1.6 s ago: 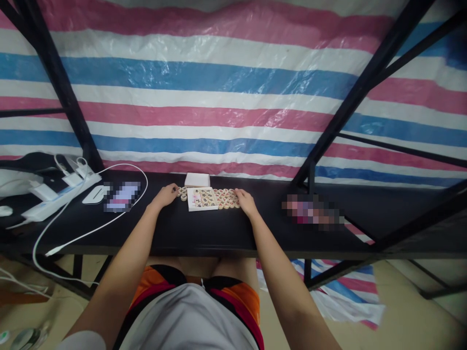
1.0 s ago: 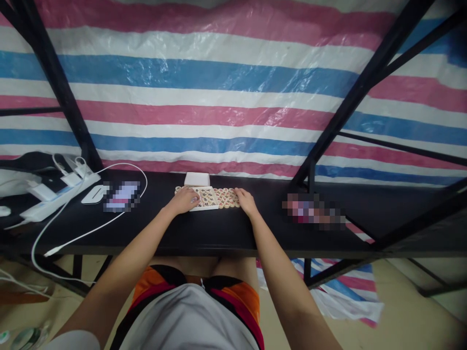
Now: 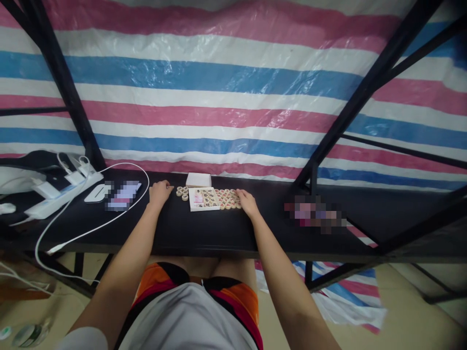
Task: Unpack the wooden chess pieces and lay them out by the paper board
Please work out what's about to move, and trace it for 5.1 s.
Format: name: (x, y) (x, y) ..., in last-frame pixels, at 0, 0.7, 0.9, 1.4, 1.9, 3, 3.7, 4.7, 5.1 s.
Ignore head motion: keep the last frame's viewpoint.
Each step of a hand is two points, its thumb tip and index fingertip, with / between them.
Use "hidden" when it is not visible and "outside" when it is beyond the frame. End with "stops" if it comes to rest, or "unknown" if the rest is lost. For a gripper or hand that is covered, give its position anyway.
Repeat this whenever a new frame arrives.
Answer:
round wooden chess piece: (169, 185) (177, 196) (178, 197) hidden hidden (178, 197) (178, 197) hidden hidden
left hand: (173, 187)/(170, 187) (179, 195)/(176, 198) (179, 196)/(177, 198) (198, 193)/(198, 192) (201, 197)/(201, 196) (178, 180)/(178, 184) (170, 189)/(173, 188) (186, 188)/(188, 189) (206, 201)/(208, 202)

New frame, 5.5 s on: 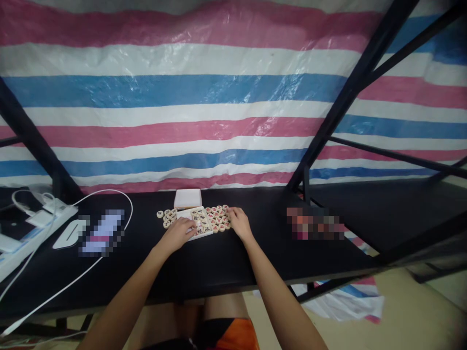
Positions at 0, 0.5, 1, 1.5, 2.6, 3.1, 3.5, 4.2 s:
round wooden chess piece: hidden hidden (181, 218) (180, 219) (156, 221) (159, 220) (159, 221) (159, 224)
left hand: (197, 229)/(197, 228) (194, 228)/(195, 223) (187, 218)/(187, 214) (186, 217)/(186, 213) (159, 217)/(160, 213) (160, 215)/(160, 213) (160, 215)/(159, 211) (197, 234)/(196, 236)

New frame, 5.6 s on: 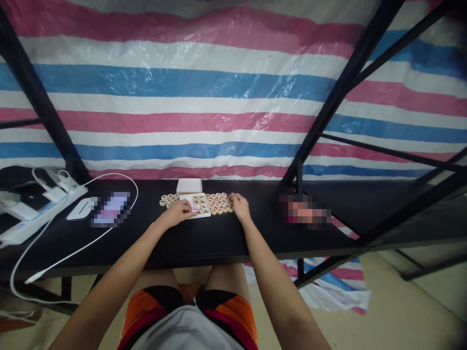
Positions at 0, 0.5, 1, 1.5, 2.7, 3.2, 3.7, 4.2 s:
round wooden chess piece: hidden (159, 194) (150, 202) (154, 203) (161, 206) (161, 204) stops
left hand: (196, 214)/(192, 217) (162, 193)/(166, 191) (149, 201)/(150, 200) (155, 201)/(151, 203) (161, 206)/(161, 207) (161, 203)/(163, 201) (166, 205)/(168, 200) (166, 203)/(165, 196)

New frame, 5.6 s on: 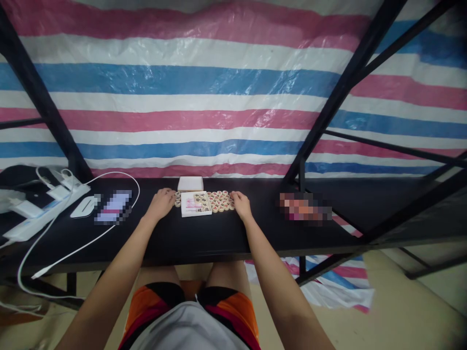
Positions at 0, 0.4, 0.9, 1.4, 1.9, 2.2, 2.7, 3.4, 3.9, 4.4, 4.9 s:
round wooden chess piece: hidden hidden hidden hidden (177, 193) (157, 195) (153, 196) (157, 196) (158, 195) (157, 190) (153, 203)
left hand: (176, 196)/(177, 194) (200, 212)/(203, 210) (200, 211)/(204, 209) (201, 213)/(201, 212) (180, 193)/(181, 193) (160, 193)/(159, 195) (156, 194)/(153, 198) (160, 195)/(162, 197) (181, 198)/(183, 198) (159, 187)/(163, 184) (154, 202)/(154, 202)

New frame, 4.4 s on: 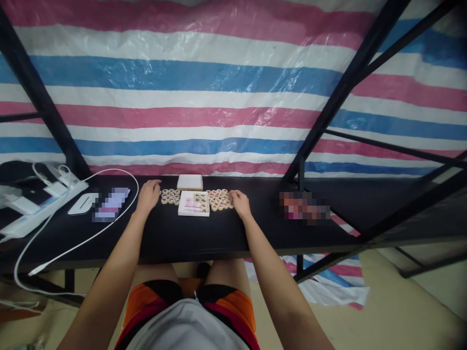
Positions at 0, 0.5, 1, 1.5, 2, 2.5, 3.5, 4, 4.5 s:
round wooden chess piece: (157, 188) (153, 200) (176, 207) (178, 206) hidden hidden hidden (177, 206) (177, 206)
round wooden chess piece: hidden hidden hidden hidden hidden hidden (200, 200) (164, 199) (164, 203)
left hand: (159, 184)/(163, 182) (154, 200)/(154, 200) (176, 211)/(179, 207) (176, 209)/(179, 205) (192, 204)/(195, 202) (199, 203)/(201, 203) (199, 202)/(201, 204) (168, 203)/(168, 201) (167, 208)/(167, 208)

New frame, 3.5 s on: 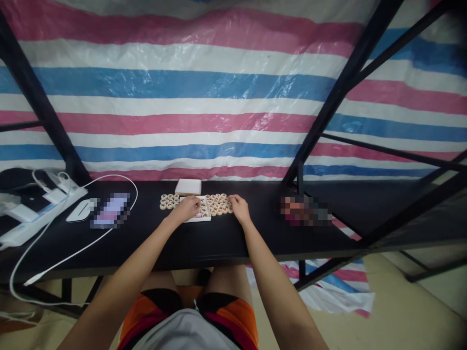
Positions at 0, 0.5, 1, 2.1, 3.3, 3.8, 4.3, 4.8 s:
round wooden chess piece: (198, 205) (163, 205) (163, 208) (163, 207) (164, 206) (170, 211) (173, 213) (174, 213)
left hand: (197, 207)/(200, 209) (167, 209)/(166, 207) (166, 214)/(166, 214) (166, 211)/(166, 212) (164, 212)/(166, 212) (171, 215)/(169, 218) stops

